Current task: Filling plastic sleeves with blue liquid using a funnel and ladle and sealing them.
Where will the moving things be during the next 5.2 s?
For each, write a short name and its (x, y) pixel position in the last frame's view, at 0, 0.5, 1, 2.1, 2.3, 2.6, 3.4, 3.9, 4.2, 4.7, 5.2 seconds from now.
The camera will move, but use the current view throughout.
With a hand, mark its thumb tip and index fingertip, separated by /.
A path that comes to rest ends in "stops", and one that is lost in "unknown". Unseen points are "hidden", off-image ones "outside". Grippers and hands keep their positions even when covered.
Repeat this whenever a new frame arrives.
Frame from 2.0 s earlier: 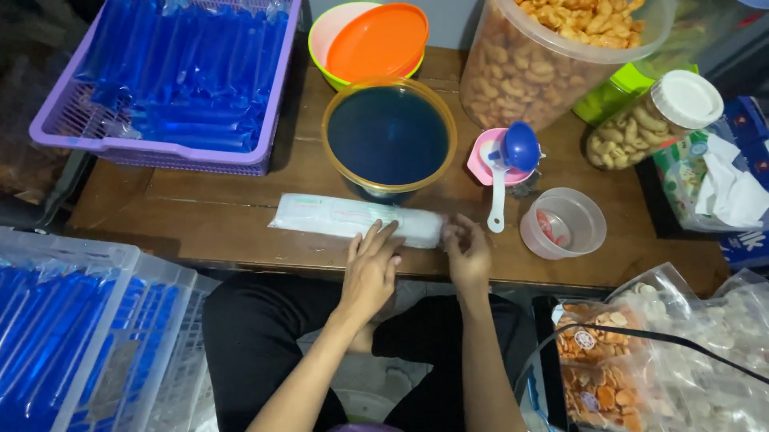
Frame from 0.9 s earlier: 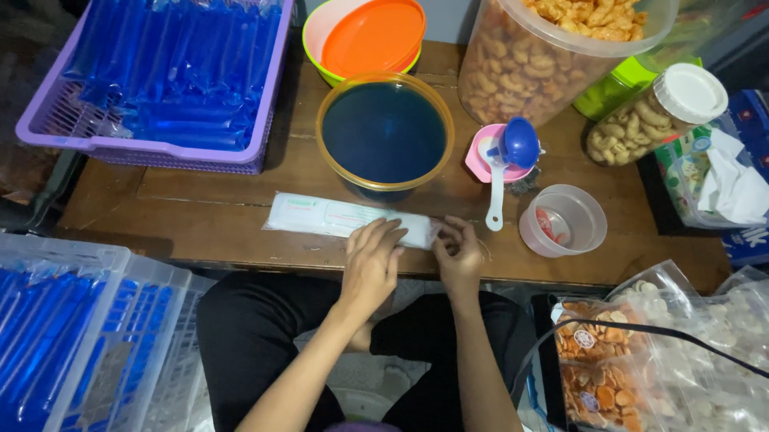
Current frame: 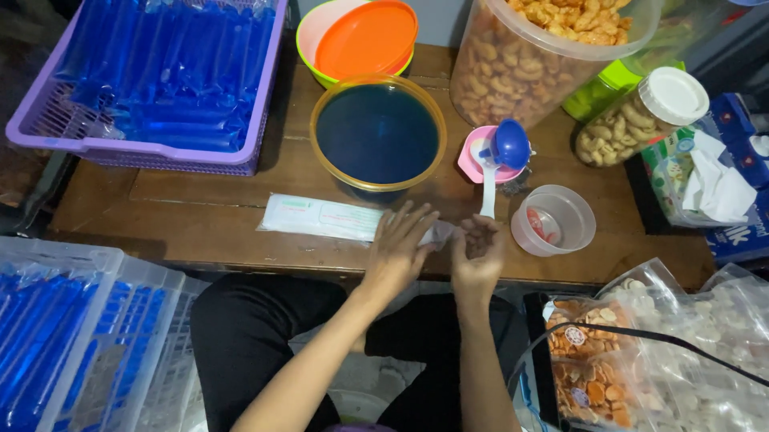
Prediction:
clear plastic sleeve: (449, 230) (461, 206) (426, 195) (418, 212) (418, 198) (377, 204) (389, 213) (370, 204) stops
blue plastic funnel: (508, 144) (508, 144) (508, 144) (508, 144) (508, 144) (508, 144) (508, 144) (511, 138) (511, 138) (459, 119) (422, 150)
left hand: (434, 243)/(438, 215) (448, 220)/(451, 214) (399, 198)/(405, 198) (387, 243)/(378, 240) (354, 228)/(351, 215) (318, 186)/(318, 177) (400, 187)/(405, 177) (378, 193)/(376, 187) (379, 191)/(378, 185) stops
right hand: (458, 235)/(475, 219) (473, 194)/(502, 179) (471, 169)/(470, 141) (492, 161)/(493, 160) (502, 171)/(507, 166) (442, 217)/(454, 200) (402, 202)/(399, 196) (503, 162)/(522, 145) (494, 157)/(506, 149) (466, 161)/(476, 142) (442, 202)/(443, 178)

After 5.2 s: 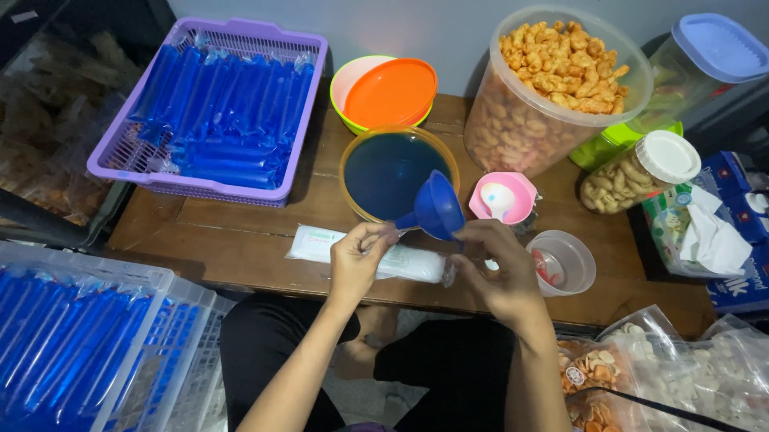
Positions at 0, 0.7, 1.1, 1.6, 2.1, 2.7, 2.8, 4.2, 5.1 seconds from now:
clear plastic sleeve: (387, 244) (387, 256) (380, 255) (373, 255) (367, 253) (368, 252) (368, 252) (373, 238) (376, 241)
blue plastic funnel: (435, 208) (409, 214) (394, 215) (386, 213) (376, 211) (368, 209) (366, 209) (389, 183) (387, 170)
white plastic ladle: (497, 210) (497, 210) (497, 210) (498, 217) (470, 191) (434, 197) (421, 199) (443, 181) (445, 174)
left hand: (394, 237)/(394, 228) (395, 245)/(395, 227) (382, 244)/(382, 230) (380, 238)/(378, 223) (374, 234)/(372, 222) (368, 236)/(364, 221) (367, 236)/(364, 221) (388, 213)/(386, 200) (388, 204)/(386, 194)
right hand: (450, 256)/(452, 236) (422, 259)/(416, 242) (491, 233)/(520, 211) (492, 240)/(509, 226) (476, 240)/(489, 213) (442, 235)/(451, 212) (433, 238)/(442, 214) (484, 242)/(484, 209) (481, 244)/(487, 207)

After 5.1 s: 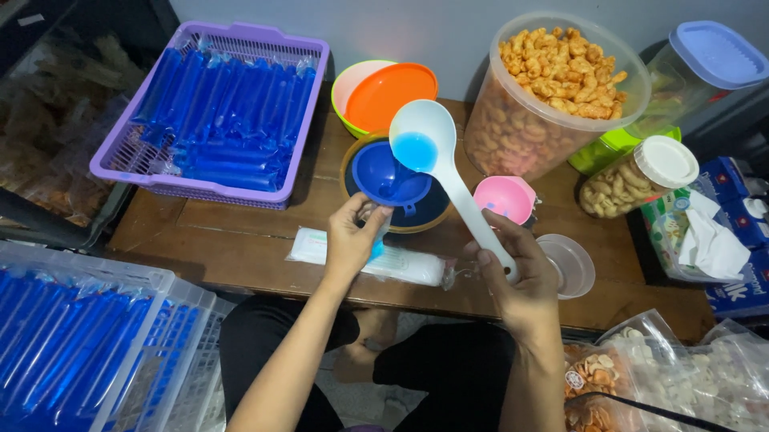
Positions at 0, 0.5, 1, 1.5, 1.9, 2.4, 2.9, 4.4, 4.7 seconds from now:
blue plastic funnel: (389, 174) (389, 174) (378, 177) (371, 179) (375, 180) (388, 178) (395, 172) (392, 156) (393, 154)
white plastic ladle: (448, 180) (448, 180) (451, 194) (414, 203) (429, 195) (460, 165) (452, 174) (456, 168) (456, 165)
left hand: (390, 208)/(387, 198) (390, 208)/(386, 197) (383, 209)/(377, 194) (375, 214)/(370, 199) (378, 214)/(373, 197) (386, 210)/(382, 198) (394, 204)/(389, 192) (396, 194)/(392, 179) (398, 192)/(395, 178)
right hand: (482, 249)/(488, 212) (477, 251)/(481, 218) (460, 236)/(467, 214) (434, 240)/(436, 221) (452, 235)/(454, 213) (492, 219)/(494, 191) (492, 234)/(492, 201) (492, 243)/(498, 204) (492, 245)/(499, 206)

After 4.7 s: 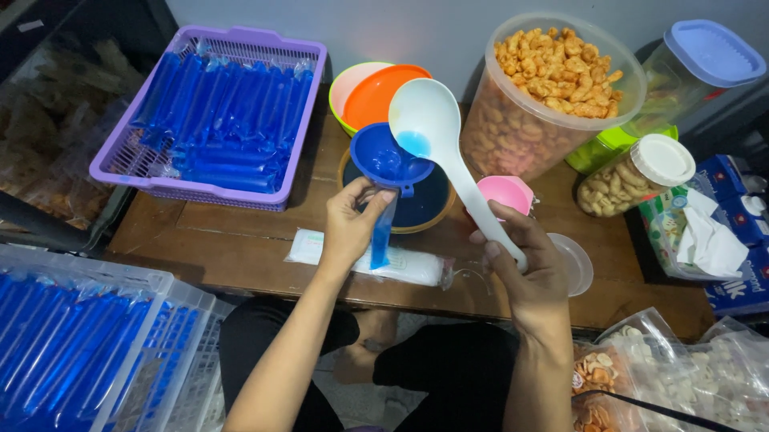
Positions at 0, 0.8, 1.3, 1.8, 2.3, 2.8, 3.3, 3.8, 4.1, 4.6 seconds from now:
clear plastic sleeve: (381, 233) (370, 236) (360, 234) (364, 230) (373, 222) (372, 221) (372, 221) stops
blue plastic funnel: (389, 155) (375, 169) (360, 164) (370, 159) (394, 144) (392, 142) (390, 142) (387, 142) (385, 142) (379, 142)
white plastic ladle: (452, 164) (447, 187) (420, 201) (434, 180) (475, 124) (459, 144) (458, 146) (456, 146) (456, 146) (464, 157)
left hand: (395, 192)/(392, 178) (382, 202)/(376, 182) (370, 195)/(360, 172) (378, 195)/(371, 176) (397, 182)/(391, 170) (395, 180)/(389, 166) (394, 180)/(389, 166) (391, 179)/(387, 168) (392, 180)/(387, 168) (382, 181)/(379, 169)
right hand: (489, 244)/(494, 205) (460, 231)/(466, 208) (437, 240)/(440, 218) (472, 224)/(469, 203) (529, 196)/(528, 159) (505, 216)/(508, 175) (503, 218)/(506, 176) (500, 217)/(505, 177) (502, 219)/(506, 178) (500, 217)/(500, 187)

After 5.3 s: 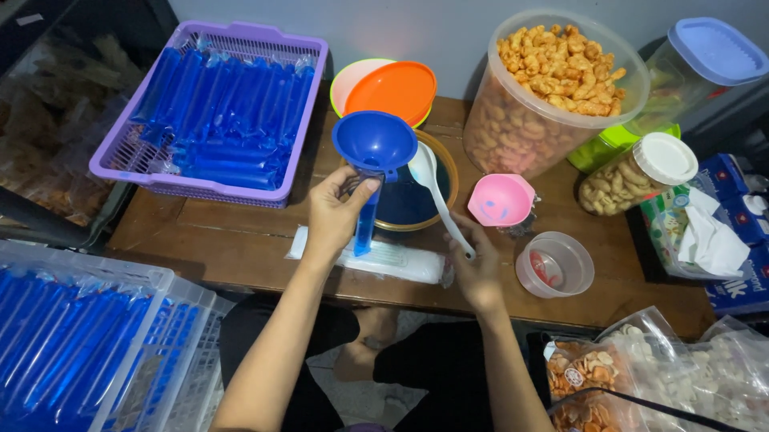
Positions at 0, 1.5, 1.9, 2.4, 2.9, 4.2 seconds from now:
clear plastic sleeve: (367, 220) (368, 223) (369, 219) (366, 216) (369, 217) (394, 225)
blue plastic funnel: (375, 142) (379, 148) (393, 141) (518, 168) (503, 194) (499, 192)
white plastic ladle: (435, 193) (494, 221) stops
left hand: (381, 181)/(376, 168) (385, 187)/(380, 176) (385, 187)/(380, 173) (377, 181)/(378, 172) (377, 184)/(380, 178) (398, 209)/(398, 201)
right hand: (451, 242)/(451, 214) (415, 197)/(434, 150) (417, 174)/(416, 160) (523, 193)/(527, 185) (510, 214)/(516, 209) (414, 205)/(413, 201)

